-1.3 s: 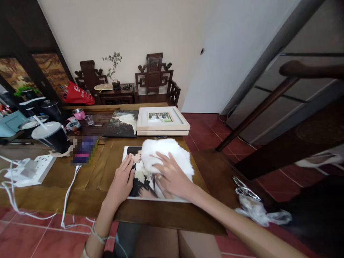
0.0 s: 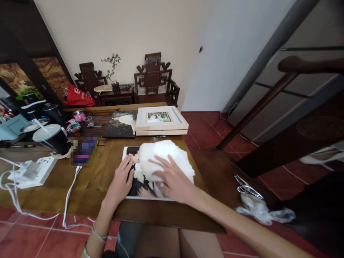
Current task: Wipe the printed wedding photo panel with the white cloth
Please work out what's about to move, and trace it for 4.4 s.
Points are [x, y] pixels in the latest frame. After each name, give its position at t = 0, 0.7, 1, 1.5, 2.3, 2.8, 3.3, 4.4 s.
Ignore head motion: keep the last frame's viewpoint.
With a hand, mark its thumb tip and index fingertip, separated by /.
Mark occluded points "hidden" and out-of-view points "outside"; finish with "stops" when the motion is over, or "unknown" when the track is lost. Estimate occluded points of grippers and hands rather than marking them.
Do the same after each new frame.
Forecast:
fluffy white cloth: [166, 161] [166, 168] [158, 152] [173, 168] [189, 176] [137, 148] [182, 148] [190, 190]
left hand: [133, 170]/[135, 157] [133, 170]/[136, 157] [132, 168]/[134, 156] [132, 170]/[136, 158] [136, 171]/[136, 158] [135, 170]/[140, 162] [135, 170]/[136, 159] [134, 171]/[134, 156]
right hand: [163, 183]/[151, 179] [166, 195]/[153, 192] [152, 169]/[145, 165] [170, 192]/[158, 190] [194, 206]/[182, 205] [129, 158]/[121, 155] [179, 161]/[171, 159] [196, 227]/[187, 229]

